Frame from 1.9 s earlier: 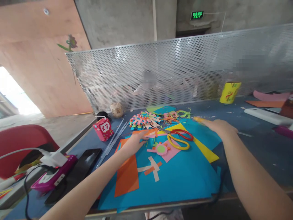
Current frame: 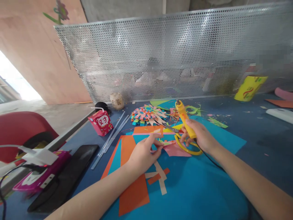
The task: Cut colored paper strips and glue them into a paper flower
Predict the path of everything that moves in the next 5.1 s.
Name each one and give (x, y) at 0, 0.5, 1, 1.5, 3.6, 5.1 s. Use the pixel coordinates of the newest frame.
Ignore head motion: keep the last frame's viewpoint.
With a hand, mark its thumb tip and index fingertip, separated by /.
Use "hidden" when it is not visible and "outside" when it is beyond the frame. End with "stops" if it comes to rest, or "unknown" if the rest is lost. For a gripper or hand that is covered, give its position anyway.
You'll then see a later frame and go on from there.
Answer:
yellow hot glue gun: (184, 116) (172, 124) (174, 122) (171, 123) (201, 124) (195, 120)
pink paper flower with green center and orange strips: (168, 143) (168, 143) (170, 147) (175, 143) (162, 142) (157, 139)
left hand: (159, 147)/(163, 139) (159, 147)/(159, 139) (171, 152)/(168, 136) (169, 143)/(173, 137) (161, 146)/(153, 134) (156, 140)/(151, 131)
right hand: (183, 120)/(183, 126) (172, 129)/(176, 139) (173, 128)/(172, 134) (172, 130)/(170, 132) (174, 140)/(181, 131) (182, 130)/(188, 135)

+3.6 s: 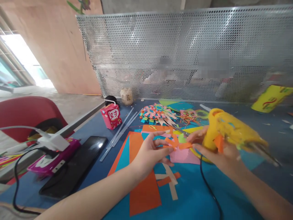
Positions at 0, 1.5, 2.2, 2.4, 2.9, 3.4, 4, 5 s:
yellow hot glue gun: (227, 130) (218, 125) (203, 131) (202, 132) (200, 132) (198, 133) (196, 134) (198, 130)
pink paper flower with green center and orange strips: (176, 143) (171, 139) (162, 131) (162, 131) (162, 133) (159, 131) (159, 130) (157, 129)
left hand: (176, 147)/(166, 133) (171, 140)/(164, 130) (161, 134)/(156, 125) (161, 134)/(155, 124) (162, 136)/(156, 126) (160, 132)/(152, 124) (159, 131)/(151, 124) (158, 130)/(150, 124)
right hand: (191, 143)/(200, 134) (200, 134)/(206, 140) (198, 141)/(201, 144) (197, 141)/(200, 143) (196, 141)/(203, 145) (196, 142)/(200, 142) (196, 143)/(198, 142) (193, 137)/(198, 133)

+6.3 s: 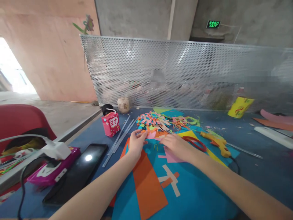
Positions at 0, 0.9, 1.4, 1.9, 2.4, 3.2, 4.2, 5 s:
pink paper flower with green center and orange strips: (154, 134) (152, 132) (159, 133) (165, 136) (166, 137) stops
thin folded green paper strip: (156, 147) (164, 136) (170, 132) (173, 133) (173, 136) (174, 135) (175, 139) (176, 140)
right hand: (162, 147)/(160, 143) (165, 139)/(164, 137) (172, 136)/(173, 135) (176, 137)/(176, 132) (175, 139)/(175, 134) (177, 139)/(176, 132) (177, 141)/(174, 133) (174, 140)/(174, 135)

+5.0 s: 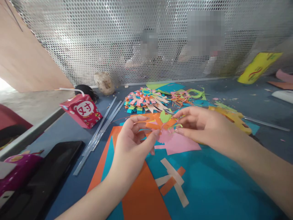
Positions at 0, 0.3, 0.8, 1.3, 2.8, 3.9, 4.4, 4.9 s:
right hand: (175, 128)/(175, 119) (177, 126)/(176, 117) (177, 126)/(177, 117) (177, 124)/(177, 116) (184, 130)/(177, 115) (188, 134)/(177, 119) (186, 136)/(175, 119) (189, 140)/(177, 117)

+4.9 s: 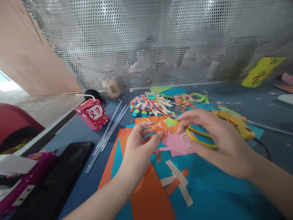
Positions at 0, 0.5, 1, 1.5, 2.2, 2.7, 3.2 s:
pink paper flower with green center and orange strips: (168, 130) (167, 129) (167, 128) (167, 130) (185, 147) (184, 151) (184, 154)
thin folded green paper strip: hidden hidden hidden hidden (170, 133) (169, 137) (169, 143)
left hand: (165, 130)/(155, 126) (165, 130)/(155, 125) (166, 130)/(154, 125) (161, 135)/(163, 129) (164, 134)/(161, 126) (174, 143)/(163, 119) (175, 147)/(165, 121)
right hand: (192, 142)/(181, 120) (189, 140)/(180, 119) (218, 107)/(209, 103) (218, 108)/(181, 110) (181, 142)/(189, 143) (182, 145)/(187, 148) (184, 148)/(188, 150)

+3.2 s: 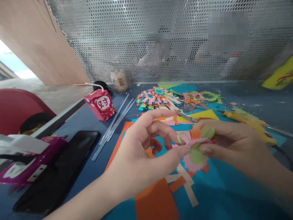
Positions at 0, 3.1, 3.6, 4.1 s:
pink paper flower with green center and orange strips: (196, 153) (221, 164) (217, 167) (221, 167)
thin folded green paper strip: (180, 140) (219, 180) (211, 185) hidden

